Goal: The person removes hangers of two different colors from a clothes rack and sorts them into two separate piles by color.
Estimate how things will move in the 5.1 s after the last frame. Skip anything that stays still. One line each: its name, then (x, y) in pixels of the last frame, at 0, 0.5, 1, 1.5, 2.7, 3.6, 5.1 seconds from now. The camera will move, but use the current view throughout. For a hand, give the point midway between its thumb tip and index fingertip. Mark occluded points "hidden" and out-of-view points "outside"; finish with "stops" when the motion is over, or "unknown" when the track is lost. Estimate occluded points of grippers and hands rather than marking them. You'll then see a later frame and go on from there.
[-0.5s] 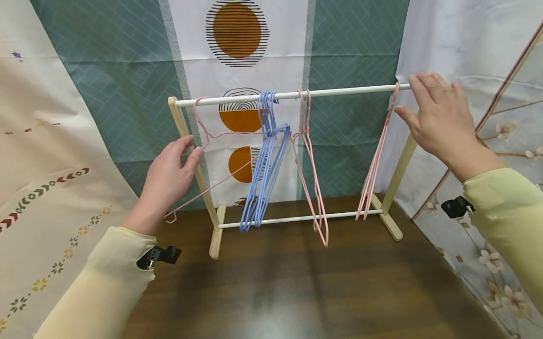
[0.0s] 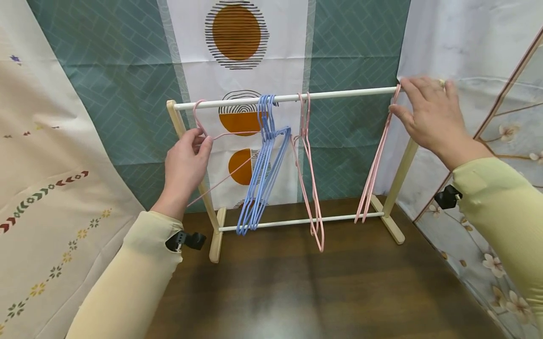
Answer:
pink wire hanger: (210, 165) (213, 164) (211, 163) (196, 171) (158, 229) (171, 268) (165, 281)
left hand: (205, 134) (212, 138) (205, 136) (193, 143) (153, 206) (171, 244) (170, 257)

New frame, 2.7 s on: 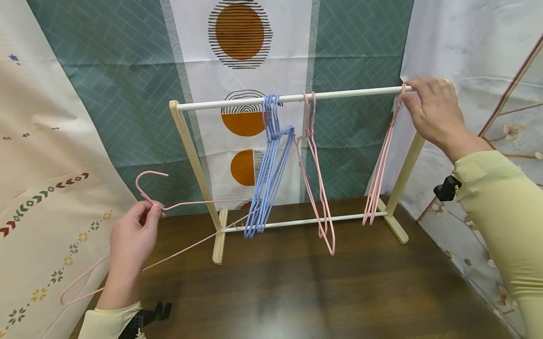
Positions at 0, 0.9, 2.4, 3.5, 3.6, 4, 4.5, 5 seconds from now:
pink wire hanger: (161, 231) (174, 270) (168, 283) stops
left hand: (157, 208) (173, 246) (173, 258) (190, 219) (198, 215) (228, 200) (248, 195) (254, 197)

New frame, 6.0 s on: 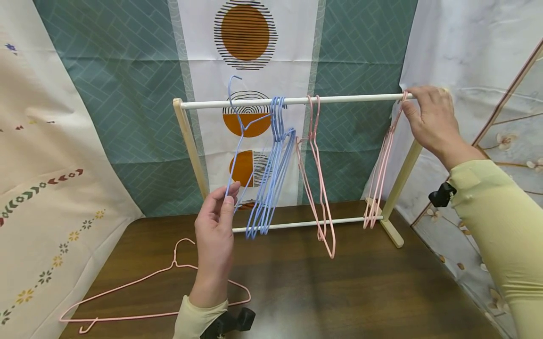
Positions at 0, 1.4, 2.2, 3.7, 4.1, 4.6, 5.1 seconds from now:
blue wire hanger: (247, 151) (226, 174) (241, 200) (352, 260) (367, 266) (368, 276) (367, 278)
left hand: (230, 193) (186, 217) (201, 227) (306, 262) (324, 267) (320, 268) (279, 237)

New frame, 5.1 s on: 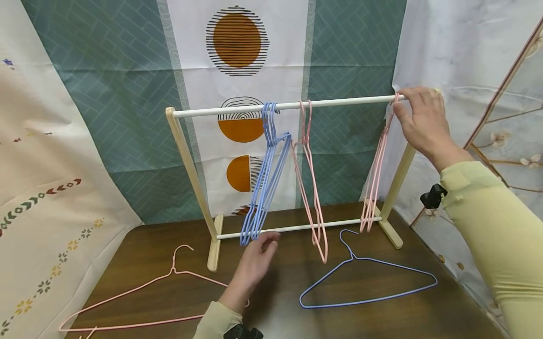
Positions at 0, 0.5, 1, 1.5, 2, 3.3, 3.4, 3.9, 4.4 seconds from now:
blue wire hanger: hidden (263, 173) (264, 173) (267, 169) (266, 171) (249, 161) (243, 160) (225, 171) (244, 196)
left hand: (276, 240) (240, 214) (249, 198) (257, 200) (249, 198) (224, 201) (218, 201) (193, 213) (211, 223)

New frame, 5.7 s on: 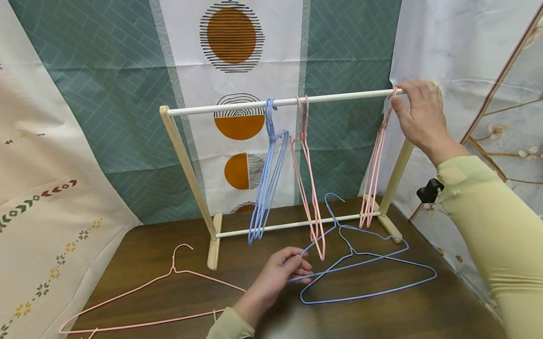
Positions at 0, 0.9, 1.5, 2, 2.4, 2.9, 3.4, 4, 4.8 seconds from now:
blue wire hanger: (344, 244) (360, 262) (360, 265) (360, 273) stops
blue wire hanger: hidden hidden hidden hidden hidden (266, 171) (268, 169) (267, 167) (246, 157)
left hand: (302, 257) (324, 268) (321, 270) (303, 254) (269, 229) (244, 205) (260, 198) (257, 199) (228, 197)

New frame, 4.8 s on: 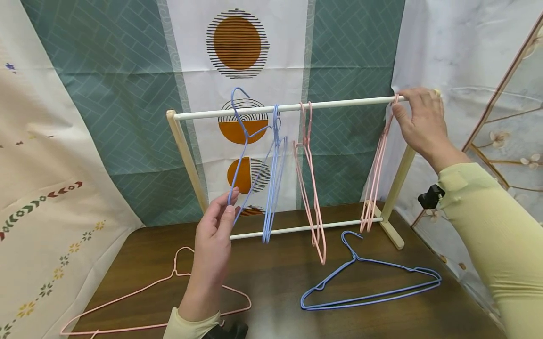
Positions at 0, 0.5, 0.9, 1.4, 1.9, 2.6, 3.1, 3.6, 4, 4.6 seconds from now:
blue wire hanger: (249, 160) (231, 170) (222, 172) (217, 171) (231, 192) (263, 216) (294, 233) (337, 245) (360, 257) (364, 267)
left hand: (232, 200) (208, 212) (195, 214) (184, 215) (192, 225) (229, 236) (258, 249) (295, 259) (322, 266) (327, 272)

